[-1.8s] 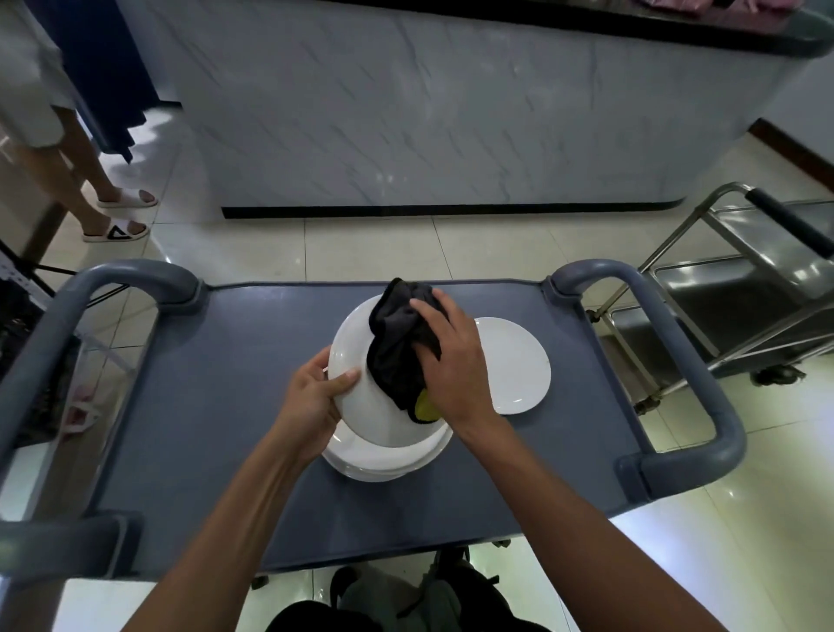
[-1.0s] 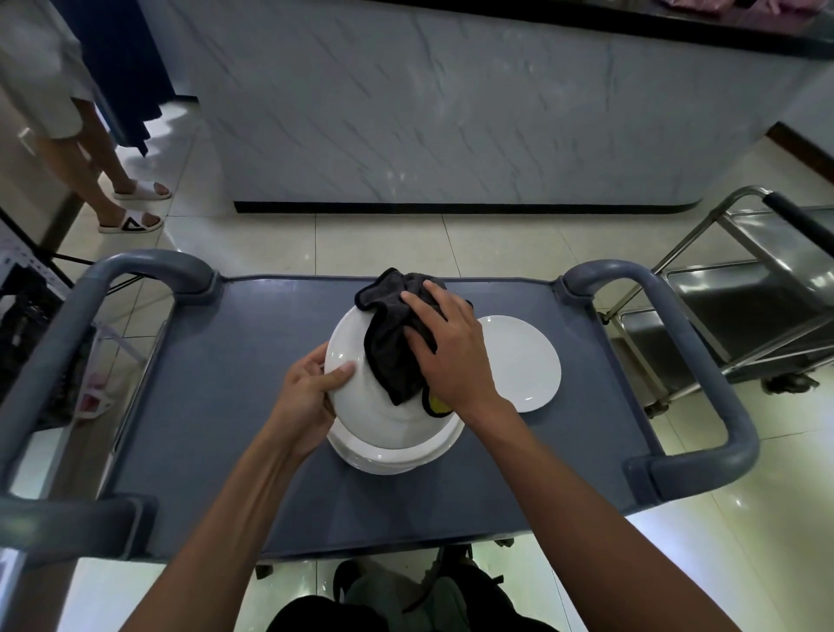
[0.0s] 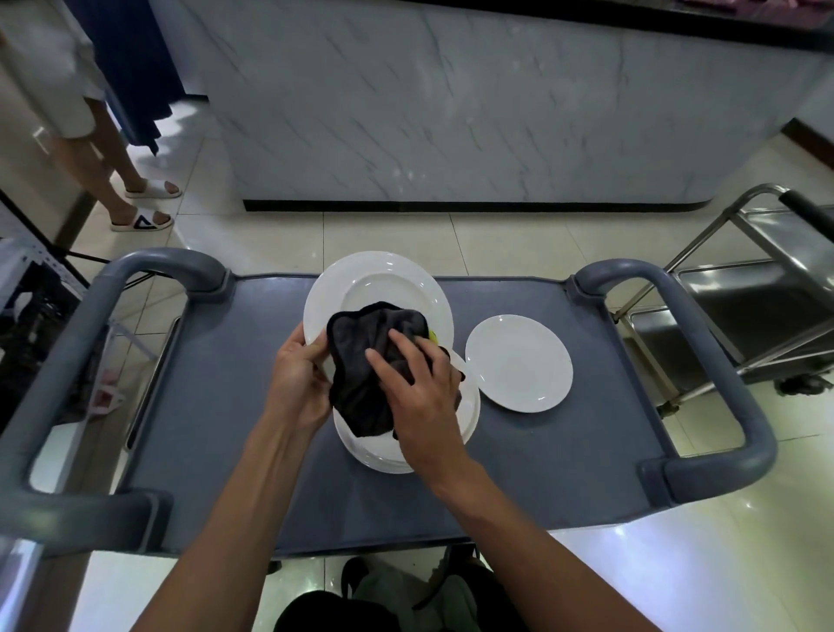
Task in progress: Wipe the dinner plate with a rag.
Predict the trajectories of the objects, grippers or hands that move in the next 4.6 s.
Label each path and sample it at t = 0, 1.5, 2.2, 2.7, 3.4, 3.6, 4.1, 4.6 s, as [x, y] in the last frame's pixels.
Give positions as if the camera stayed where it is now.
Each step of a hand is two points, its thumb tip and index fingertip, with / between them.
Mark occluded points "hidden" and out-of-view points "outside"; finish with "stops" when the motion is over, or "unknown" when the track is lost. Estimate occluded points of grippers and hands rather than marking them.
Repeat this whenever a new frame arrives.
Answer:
dark gray rag: [380, 362] [387, 308] [385, 355] [472, 337] [609, 357] [618, 362] [614, 363] [624, 378]
white dinner plate: [378, 326] [380, 353] [370, 321] [384, 316] [527, 316] [515, 326] [516, 350] [520, 361]
left hand: [333, 333]/[344, 315] [346, 342]/[353, 320] [329, 327]/[334, 309] [341, 316]/[345, 298] [522, 328]/[538, 315] [524, 343]/[547, 329] [523, 396]/[549, 380] [548, 407]/[557, 387]
right hand: [391, 380]/[373, 346] [410, 297]/[385, 267] [409, 372]/[388, 337] [500, 347]/[490, 325] [635, 368]/[624, 346] [642, 373]/[628, 353] [637, 370]/[622, 353] [645, 384]/[628, 366]

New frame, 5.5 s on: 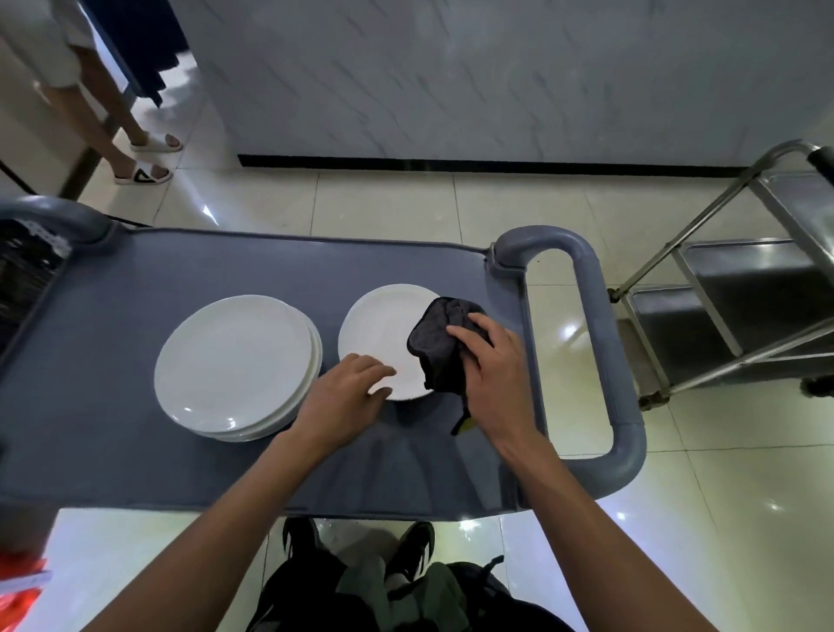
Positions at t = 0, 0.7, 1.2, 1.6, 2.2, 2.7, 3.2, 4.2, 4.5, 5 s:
dark gray rag: [446, 343] [191, 303] [208, 336] [210, 352] [198, 359] [177, 310] [210, 314] [237, 266] [213, 267] [171, 289]
white dinner plate: [235, 362] [235, 362] [229, 365] [231, 359] [217, 364] [202, 348] [187, 311] [193, 313] [202, 332] [202, 328]
left hand: [384, 390]/[391, 372] [169, 370]/[150, 362] [185, 372]/[163, 367] [176, 361]/[164, 358] [155, 381]/[180, 355] [142, 373]/[158, 345] [142, 350]/[148, 321] [138, 350]/[152, 318] [144, 356]/[159, 326] [144, 357]/[161, 324]
right hand: [470, 350]/[456, 329] [225, 305]/[201, 284] [218, 339]/[210, 311] [201, 387]/[206, 338] [197, 381]/[192, 346] [188, 333]/[164, 304] [216, 332]/[204, 302] [265, 303]/[226, 256] [233, 299]/[191, 256] [182, 321]/[144, 283]

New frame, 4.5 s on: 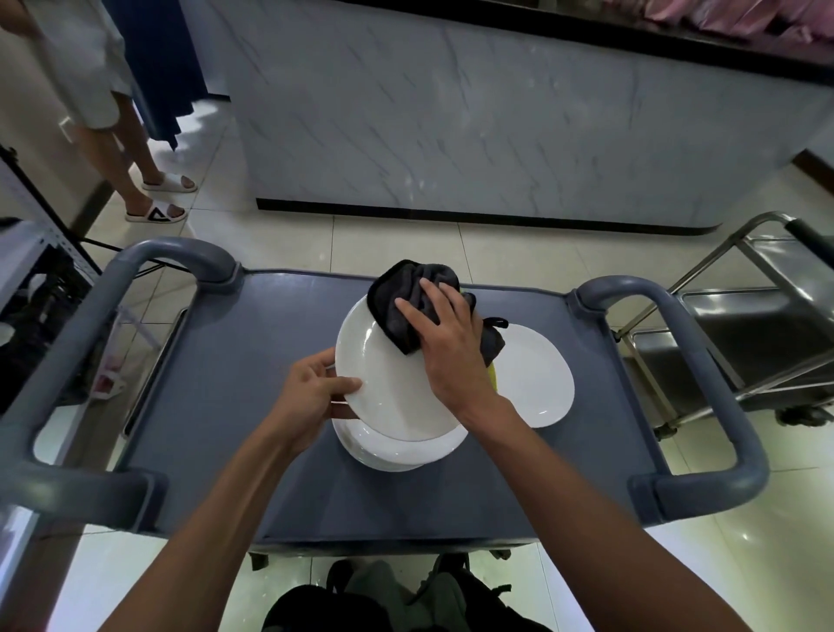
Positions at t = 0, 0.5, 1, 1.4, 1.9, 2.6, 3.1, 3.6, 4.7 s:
dark gray rag: [420, 306] [386, 325] [426, 308] [386, 363] [422, 342] [403, 310] [426, 319] [431, 337] [430, 352]
white dinner plate: [409, 364] [412, 361] [391, 345] [382, 327] [381, 338] [412, 375] [406, 366] [391, 364] [390, 346]
left hand: [358, 386]/[367, 358] [363, 387]/[373, 357] [345, 376]/[350, 348] [335, 366]/[342, 340] [332, 371]/[338, 341] [358, 389]/[370, 358] [352, 386]/[360, 351] [340, 382]/[351, 350] [315, 325]/[357, 370]
right hand: [432, 335]/[404, 297] [391, 354]/[366, 320] [450, 341]/[418, 299] [405, 405]/[370, 363] [452, 386]/[416, 339] [412, 340]/[388, 300] [435, 323]/[428, 283] [431, 337]/[434, 295] [477, 349]/[455, 327]

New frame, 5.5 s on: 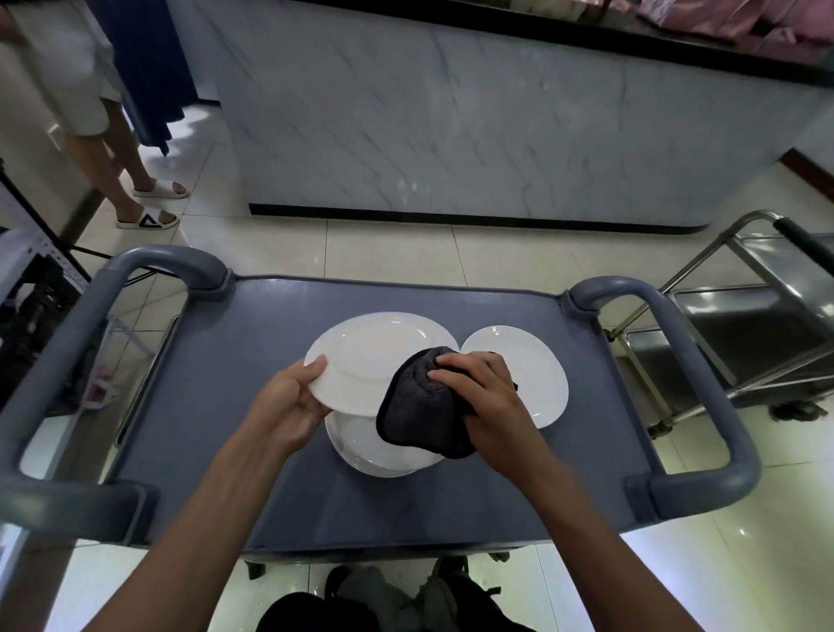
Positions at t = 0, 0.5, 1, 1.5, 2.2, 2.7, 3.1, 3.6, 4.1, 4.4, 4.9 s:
dark gray rag: [429, 403] [406, 360] [389, 358] [406, 373] [388, 311] [413, 307] [399, 330] [384, 352] [438, 300] [405, 291] [358, 322]
white dinner plate: [382, 365] [382, 366] [384, 367] [386, 361] [384, 367] [372, 356] [368, 313] [357, 302] [368, 333] [380, 351] [383, 362]
left hand: [329, 363]/[344, 354] [343, 360]/[346, 338] [344, 363]/[351, 340] [341, 352]/[353, 341] [344, 360]/[352, 342] [324, 360]/[335, 337] [322, 331]/[331, 309] [305, 319]/[314, 303] [309, 336]/[323, 322] [331, 348]/[341, 333] [342, 358]/[349, 339]
right hand: [470, 399]/[439, 370] [438, 356]/[422, 311] [368, 381]/[372, 327] [408, 405]/[393, 366] [391, 318]/[374, 292] [424, 302]/[414, 277] [403, 345]/[394, 313] [404, 384]/[378, 341] [458, 296]/[447, 270] [418, 295]/[397, 265] [370, 346]/[341, 329]

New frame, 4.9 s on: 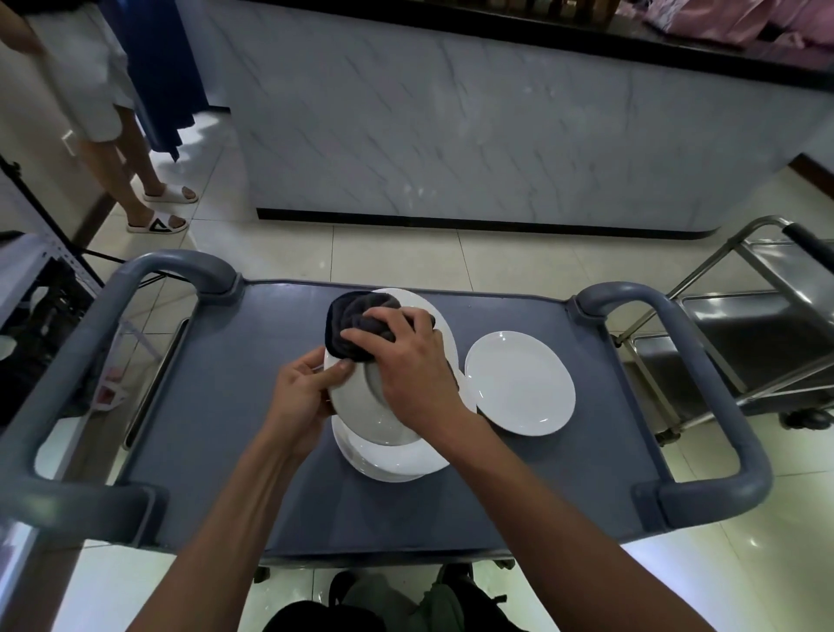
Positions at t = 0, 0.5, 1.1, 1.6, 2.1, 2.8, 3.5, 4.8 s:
dark gray rag: [366, 327] [420, 309] [409, 355] [477, 363] [587, 378] [612, 417] [623, 443] [621, 431]
white dinner plate: [391, 366] [393, 363] [393, 332] [409, 323] [521, 319] [537, 372] [525, 383] [524, 386]
left hand: [351, 362]/[357, 343] [353, 365]/[361, 349] [349, 336]/[360, 322] [373, 321]/[380, 308] [519, 319]/[528, 311] [542, 408]/[556, 398] [522, 437]/[539, 424] [540, 415]/[542, 394]
right hand: [378, 350]/[349, 334] [430, 324]/[415, 290] [430, 391]/[402, 350] [494, 383]/[478, 344] [603, 407]/[589, 372] [627, 443]/[607, 412] [612, 478]/[601, 420] [633, 448]/[623, 417]

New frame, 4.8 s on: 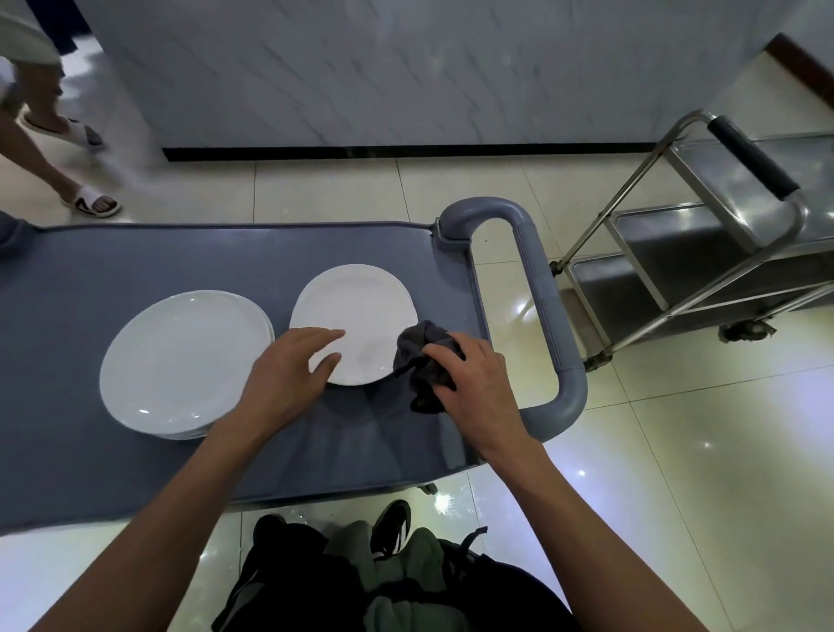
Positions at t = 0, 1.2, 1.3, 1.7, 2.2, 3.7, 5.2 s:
dark gray rag: [426, 365] [158, 347] [159, 355] [152, 357] [143, 368] [237, 252] [237, 267]
white dinner plate: [186, 361] [186, 361] [186, 361] [179, 359] [170, 365] [190, 237] [289, 282]
left hand: [334, 356]/[340, 332] [134, 372]/[116, 367] [133, 371]/[113, 366] [125, 367]/[103, 362] [106, 384]/[118, 356] [146, 301]/[135, 259] [234, 336]/[225, 278]
right hand: [439, 382]/[428, 350] [163, 361]/[157, 329] [164, 367]/[159, 336] [151, 377]/[151, 325] [163, 391]/[133, 346] [248, 279]/[213, 235] [246, 293]/[212, 259]

